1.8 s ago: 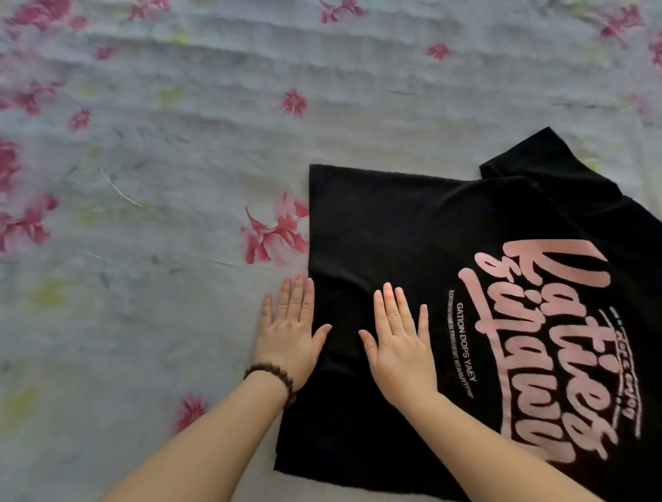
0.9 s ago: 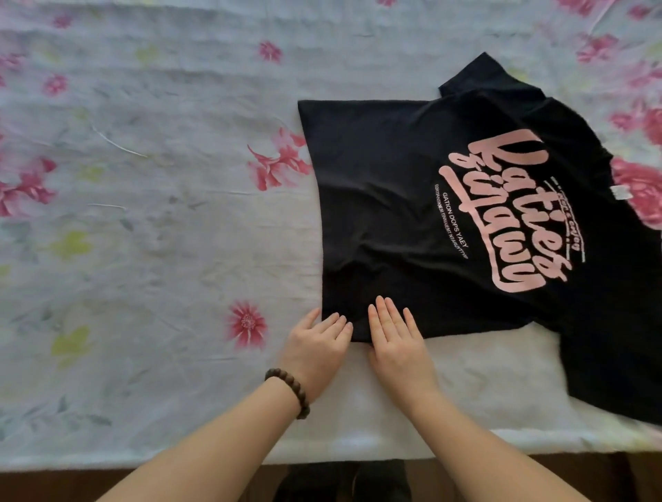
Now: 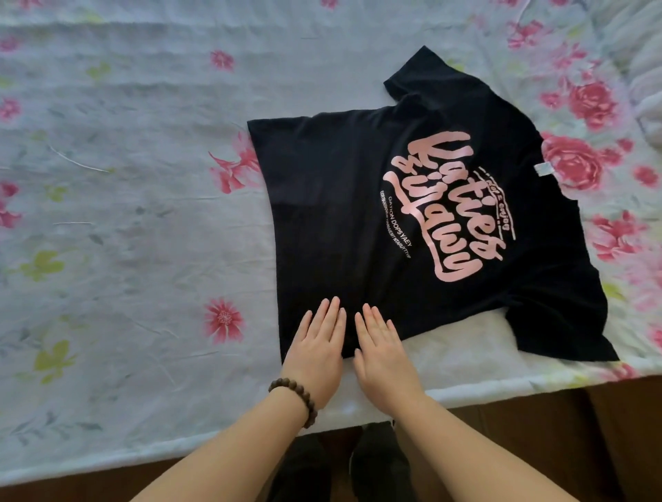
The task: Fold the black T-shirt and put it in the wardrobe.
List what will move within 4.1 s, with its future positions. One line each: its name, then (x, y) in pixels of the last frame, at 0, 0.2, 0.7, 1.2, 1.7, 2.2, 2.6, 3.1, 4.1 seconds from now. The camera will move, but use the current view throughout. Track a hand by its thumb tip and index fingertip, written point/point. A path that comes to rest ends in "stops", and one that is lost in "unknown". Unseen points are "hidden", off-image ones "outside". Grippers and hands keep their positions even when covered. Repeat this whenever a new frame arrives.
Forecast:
left hand: (338, 340)/(344, 303) (380, 336)/(377, 300) (510, 313)/(494, 283) (522, 341)/(556, 313) (552, 369)/(553, 347) (584, 367)/(558, 353) (533, 287)/(514, 257) (498, 234)/(474, 212) (424, 109)/(389, 103)
right hand: (355, 343)/(359, 307) (393, 323)/(405, 291) (544, 293)/(544, 265) (590, 350)/(568, 321) (598, 371)/(580, 330) (611, 381)/(591, 353) (542, 286)/(537, 254) (496, 243)/(483, 220) (459, 99)/(458, 83)

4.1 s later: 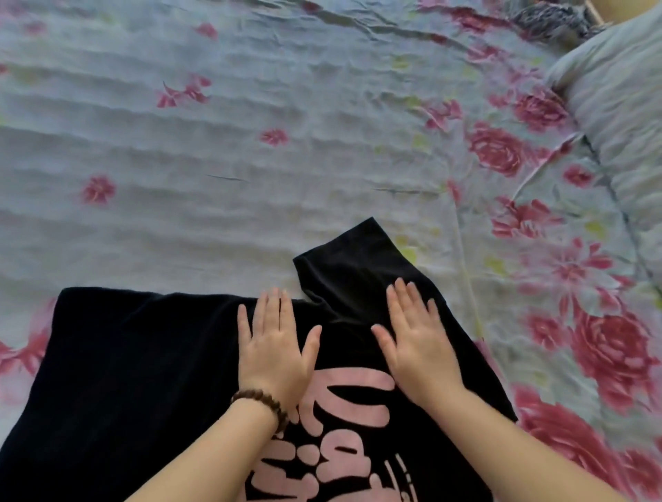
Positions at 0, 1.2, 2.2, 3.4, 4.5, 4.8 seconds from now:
black T-shirt with pink lettering: (269, 424) (295, 415) (277, 480) (278, 460) stops
left hand: (316, 326)/(283, 294) (321, 242)/(318, 237) (315, 366)/(315, 361) (333, 336)/(335, 308) (322, 358)/(317, 308) (370, 363)/(367, 320)
right hand: (374, 323)/(390, 286) (394, 237)/(398, 235) (450, 374)/(434, 354) (442, 335)/(435, 306) (419, 392)/(437, 339) (377, 374)/(386, 321)

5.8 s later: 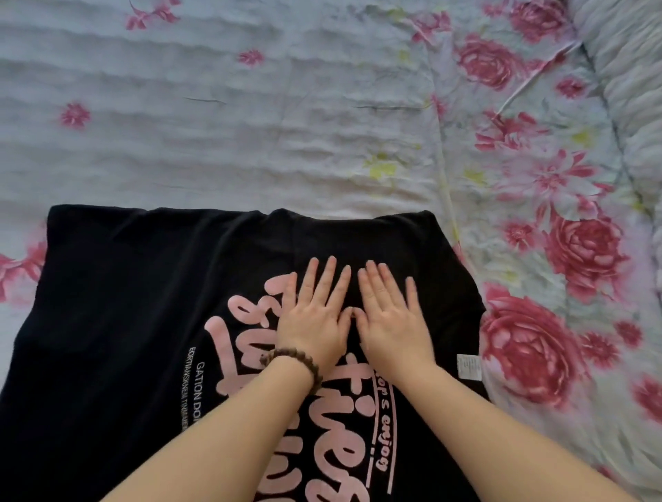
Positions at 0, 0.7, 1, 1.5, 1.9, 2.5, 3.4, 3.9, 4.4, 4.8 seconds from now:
black T-shirt with pink lettering: (264, 367) (264, 367) (264, 367) (260, 365) (256, 383) (246, 371) (261, 367) stops
left hand: (353, 304)/(345, 263) outside/(342, 453) outside outside outside (346, 471)/(334, 467) outside/(318, 469) outside outside/(201, 437) (163, 270)/(150, 228)
right hand: (356, 307)/(364, 270) (397, 500)/(397, 424) outside outside outside (437, 434)/(441, 422) outside/(462, 460) outside/(434, 493) (414, 498)/(427, 409) (310, 265)/(328, 224)

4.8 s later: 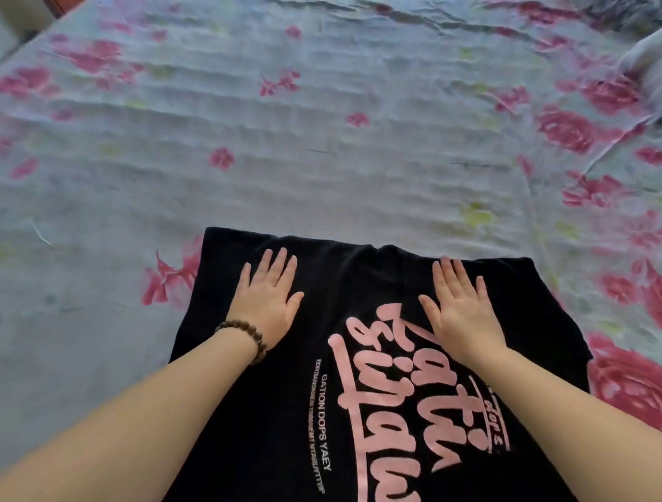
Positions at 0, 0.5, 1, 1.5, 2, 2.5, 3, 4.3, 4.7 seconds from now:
black T-shirt with pink lettering: (372, 388) (372, 388) (368, 366) (364, 361) (363, 430) (360, 490) (350, 497) outside outside
left hand: (300, 285)/(291, 250) (238, 240)/(237, 218) (276, 234)/(272, 232) (273, 234)/(270, 231) (236, 307)/(239, 303) (197, 477)/(200, 478) outside outside outside/(451, 481)
right hand: (425, 293)/(440, 259) (432, 267)/(447, 242) (449, 266)/(463, 264) (472, 271)/(478, 265) (507, 359)/(503, 345) outside outside outside (513, 482)/(518, 427)

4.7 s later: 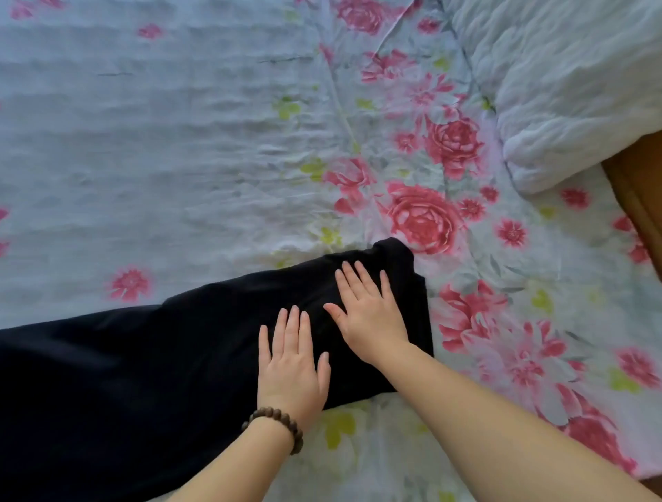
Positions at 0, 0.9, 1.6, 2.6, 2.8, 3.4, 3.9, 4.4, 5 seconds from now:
black T-shirt with pink lettering: (207, 378) (317, 338) (266, 330) (214, 371) stops
left hand: (323, 354)/(302, 326) (388, 246)/(383, 243) (387, 274)/(382, 266) (392, 334)/(387, 299) (388, 334)/(380, 297) (303, 316)/(279, 282) (187, 354)/(170, 324) (61, 420)/(42, 379) (20, 397)/(32, 350)
right hand: (328, 300)/(337, 266) (407, 229)/(407, 234) (411, 270)/(434, 275) (417, 341)/(434, 346) (417, 333)/(428, 322) (381, 314)/(399, 288) (223, 345)/(246, 301) (129, 384)/(169, 337) (63, 447)/(117, 399)

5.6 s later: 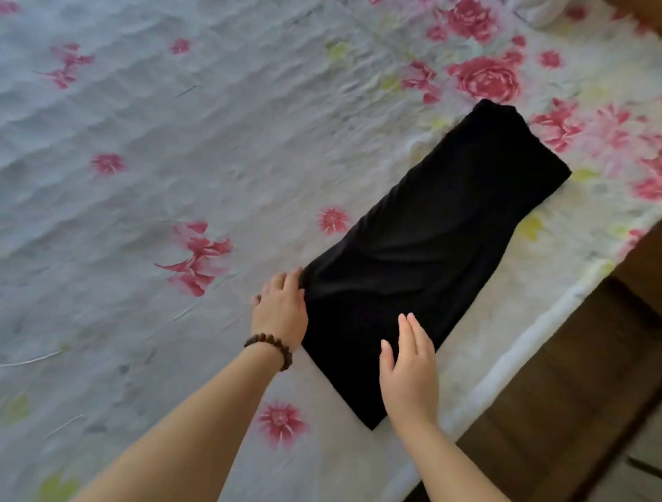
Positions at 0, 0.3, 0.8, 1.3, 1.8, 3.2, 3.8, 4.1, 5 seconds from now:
left hand: (301, 285)/(297, 265) (307, 287)/(298, 290) (317, 288)/(306, 295) (305, 300)/(296, 304) (308, 265)/(313, 257) (352, 260)/(314, 253) (400, 244)/(365, 237) (472, 247)/(444, 229) (386, 300)/(356, 274)
right hand: (386, 339)/(401, 318) (387, 362)/(409, 372) (397, 387)/(397, 411) (373, 390)/(375, 403) (393, 360)/(412, 346) (451, 174)/(461, 149) (466, 182)/(461, 156) (470, 219)/(456, 192) (436, 246)/(445, 210)

